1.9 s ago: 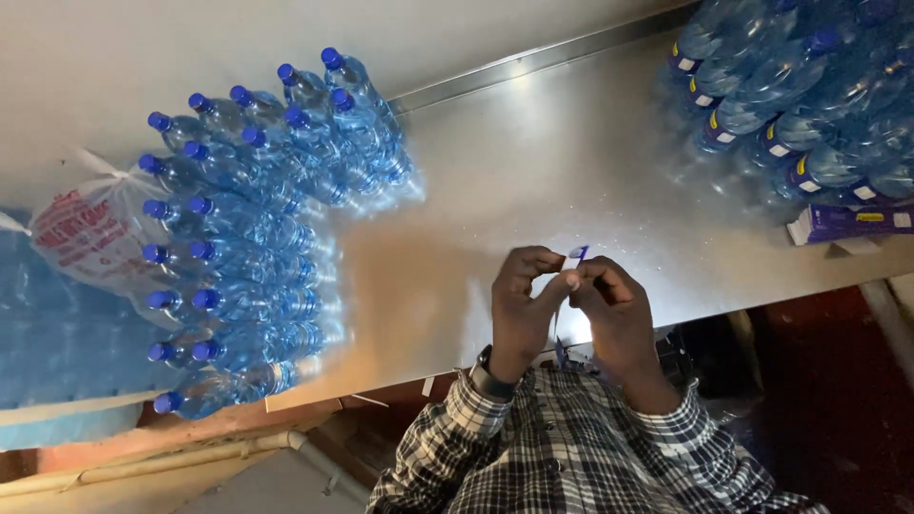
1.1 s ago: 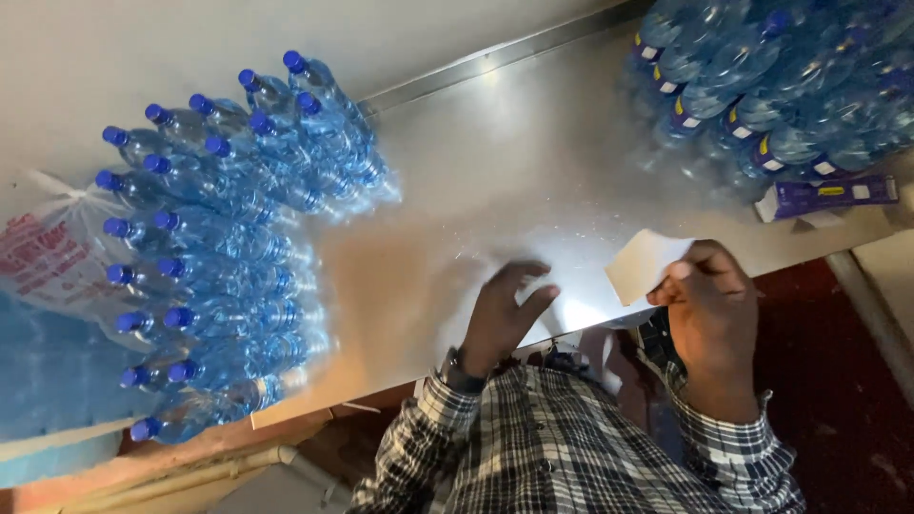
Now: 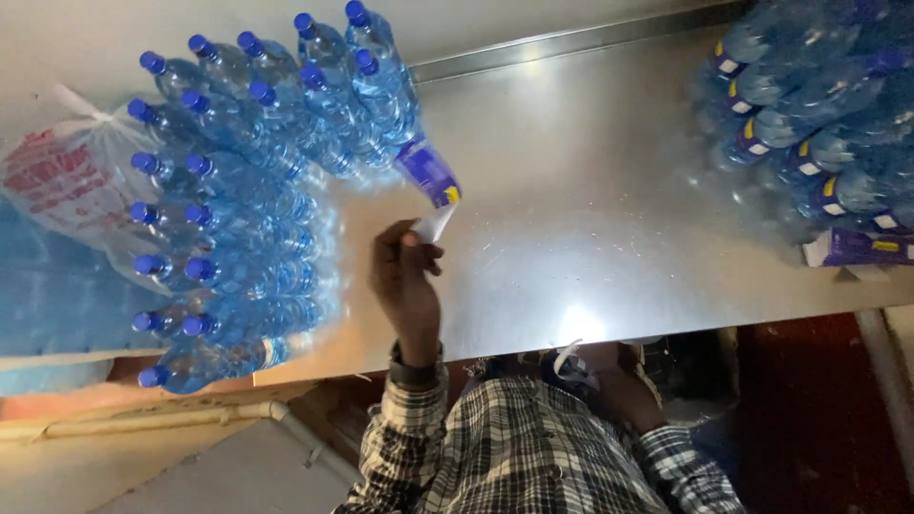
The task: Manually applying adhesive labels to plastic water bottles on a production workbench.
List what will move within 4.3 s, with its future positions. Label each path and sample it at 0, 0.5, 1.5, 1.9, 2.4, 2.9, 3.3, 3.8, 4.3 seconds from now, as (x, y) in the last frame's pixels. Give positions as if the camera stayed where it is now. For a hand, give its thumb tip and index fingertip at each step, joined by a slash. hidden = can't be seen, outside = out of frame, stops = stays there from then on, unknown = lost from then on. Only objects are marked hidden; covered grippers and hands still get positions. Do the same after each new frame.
clear water bottle with blue cap: (387, 111) (387, 111) (525, 254) (515, 262) (515, 262) (515, 262) (515, 262) (488, 272) (493, 277)
purple adhesive label: (431, 178) (527, 187) (541, 253) (508, 294) (512, 296) (512, 295) (508, 300) (484, 310) (475, 313)
left hand: (407, 236)/(416, 224) (527, 248)/(503, 212) (539, 264)/(515, 251) (497, 281)/(498, 275) (496, 284)/(494, 290) (498, 277)/(494, 288) (495, 283)/(490, 292) (474, 314)/(469, 310) (460, 297)/(459, 302)
right hand: (572, 356)/(569, 342) (579, 241)/(591, 236) (575, 257)/(582, 261) (558, 291)/(559, 296) (551, 275)/(551, 290) (552, 281)/(545, 284) (543, 289)/(539, 296) (522, 282)/(512, 283) (496, 256)/(503, 255)

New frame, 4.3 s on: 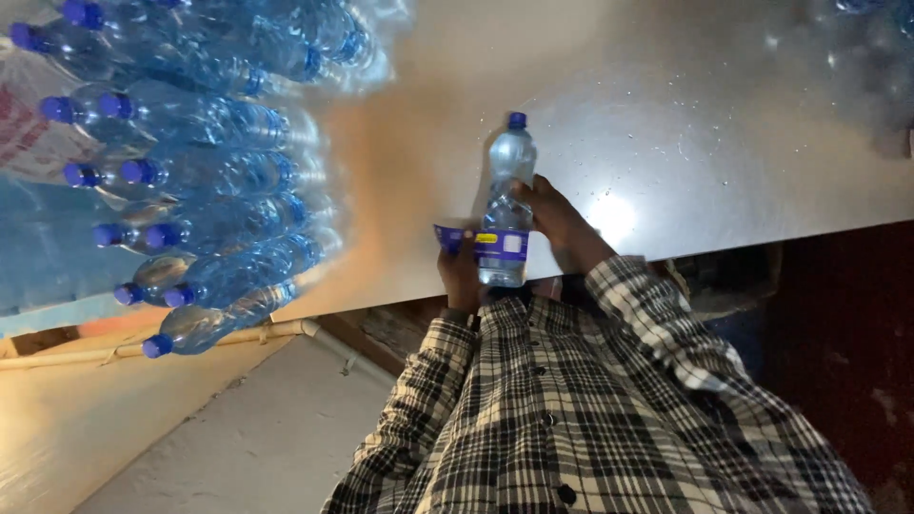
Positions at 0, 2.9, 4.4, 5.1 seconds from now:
purple adhesive label: hidden outside (753, 176) (675, 253)
left hand: (472, 227)/(472, 230) (665, 436)/(659, 406) (687, 170)/(683, 177) (669, 247)/(667, 228)
right hand: (509, 181)/(520, 173) outside (769, 243)/(802, 222) (695, 243)/(687, 233)

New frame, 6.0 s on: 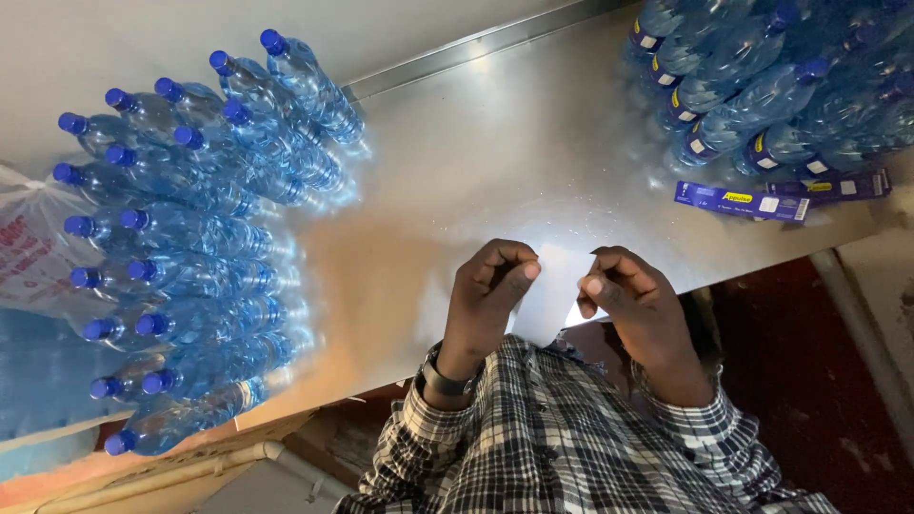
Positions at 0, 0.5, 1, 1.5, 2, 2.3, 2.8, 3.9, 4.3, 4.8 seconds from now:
clear water bottle with blue cap: (286, 150) (286, 150) (286, 150) (286, 150) (286, 150) (286, 150) (286, 150) (483, 263) (486, 275) (486, 275)
purple adhesive label: (547, 296) (560, 304) (537, 282) (516, 261) (497, 243) (351, 208) (462, 199) (488, 269) (486, 317) (486, 315)
white label backing paper: hidden hidden (663, 263) (588, 275) (575, 307) (570, 317) hidden hidden hidden hidden
left hand: (531, 262)/(536, 261) (568, 281)/(556, 269) (520, 308)/(512, 315) (585, 276)/(590, 263) (433, 245)/(437, 233) (371, 267)/(362, 251) (464, 262)/(414, 230) (502, 279)/(488, 272) (465, 311)/(462, 308) (467, 314)/(464, 314)
right hand: (589, 279)/(583, 277) (572, 282)/(574, 284) (707, 269)/(703, 270) (616, 274)/(603, 267) (572, 281)/(562, 293) (557, 357)/(551, 349) (505, 239)/(519, 231) (538, 262)/(540, 259) (535, 299)/(537, 308) (522, 280)/(526, 292)

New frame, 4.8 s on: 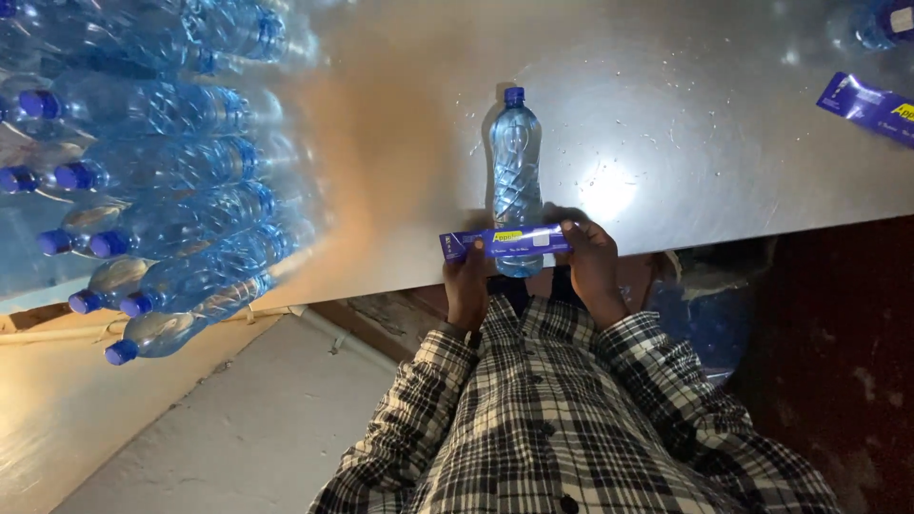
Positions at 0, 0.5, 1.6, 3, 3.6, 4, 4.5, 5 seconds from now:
clear water bottle with blue cap: (516, 180) (516, 180) (481, 207) (617, 220) (694, 186) (910, 95) outside outside
purple adhesive label: (507, 241) (507, 236) (466, 252) (532, 315) hidden hidden hidden outside
purple adhesive label: (878, 109) (878, 109) (878, 109) (878, 109) (878, 109) (871, 111) (823, 256) (828, 257)
left hand: (485, 234)/(482, 231) (484, 231)/(481, 227) (447, 238)/(452, 239) (588, 344)/(546, 221) (710, 243)/(668, 156) (887, 138)/(871, 85) outside outside
right hand: (560, 207)/(561, 222) (556, 208)/(556, 223) (507, 225)/(497, 202) (584, 280)/(589, 177) (664, 225)/(738, 142) outside outside outside/(910, 280)

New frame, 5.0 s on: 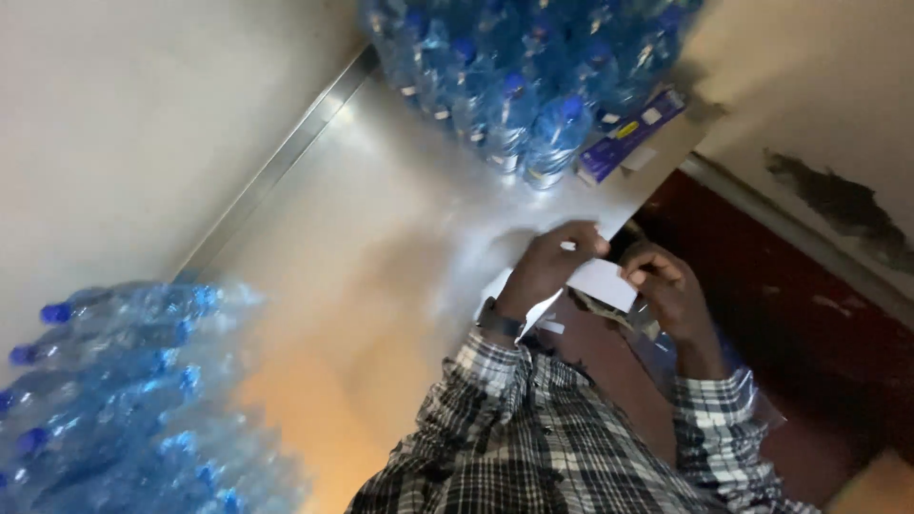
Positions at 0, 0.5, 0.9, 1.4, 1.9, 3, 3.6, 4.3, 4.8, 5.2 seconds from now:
clear water bottle with blue cap: (120, 411) (120, 411) (120, 411) (120, 411) (120, 411) (120, 411) (120, 411) (273, 358) (396, 350) (395, 354)
purple adhesive label: (586, 281) (497, 296) (473, 348) (464, 364) hidden (264, 427) (360, 319) (461, 343) (407, 353) (419, 402)
white label backing paper: hidden hidden hidden (519, 410) (491, 439) hidden hidden hidden hidden hidden
left hand: (599, 236)/(587, 218) (462, 310)/(463, 303) (451, 409)/(435, 382) (432, 352)/(429, 356) (435, 459)/(443, 396) (172, 499)/(194, 472) (355, 370)/(307, 360) (292, 348)/(265, 365) (423, 372)/(388, 352) (380, 407)/(384, 408)
right hand: (628, 267)/(621, 267) (519, 298)/(516, 289) (470, 372)/(479, 371) (545, 429)/(548, 399) (514, 440)/(510, 426) (507, 395)/(514, 380) (381, 348)/(385, 333) (464, 335)/(468, 335) (423, 338)/(430, 346) (445, 361)/(454, 375)

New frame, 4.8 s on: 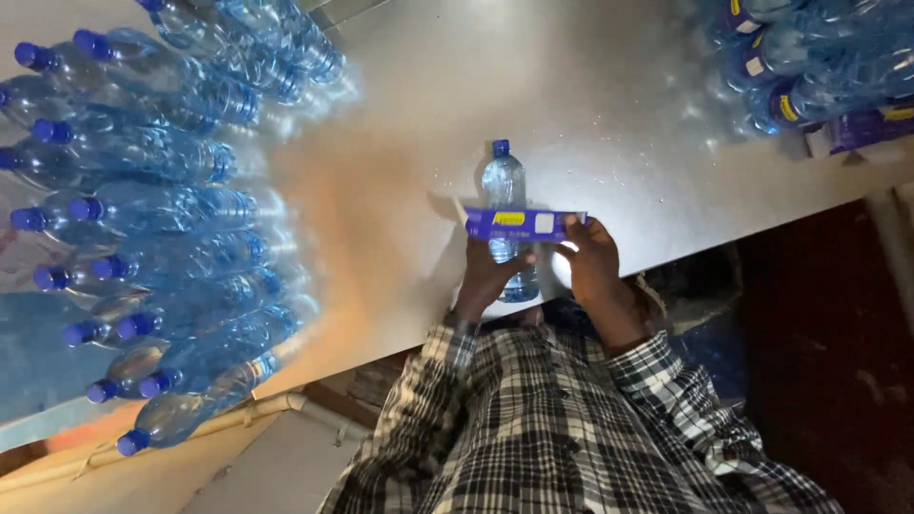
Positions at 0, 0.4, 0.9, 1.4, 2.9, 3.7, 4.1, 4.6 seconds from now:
clear water bottle with blue cap: (507, 214) (494, 219) (494, 219) (494, 219) (475, 237) (596, 185) (622, 232) (597, 47)
purple adhesive label: (516, 223) (494, 273) (491, 268) (490, 269) (468, 273) (533, 294) (591, 287) hidden
left hand: (539, 247)/(500, 212) (473, 259)/(473, 263) (474, 256)/(472, 266) (473, 254)/(472, 270) (453, 271)/(450, 277) (571, 328)/(516, 242) (623, 304)/(597, 221) (628, 55)/(587, 18)
right hand: (567, 214)/(565, 226) (549, 250)/(551, 267) (545, 248)/(541, 265) (541, 251)/(536, 266) (455, 215)/(461, 218) (623, 216)/(555, 168) (606, 267)/(637, 205) (727, 224)/(768, 189)

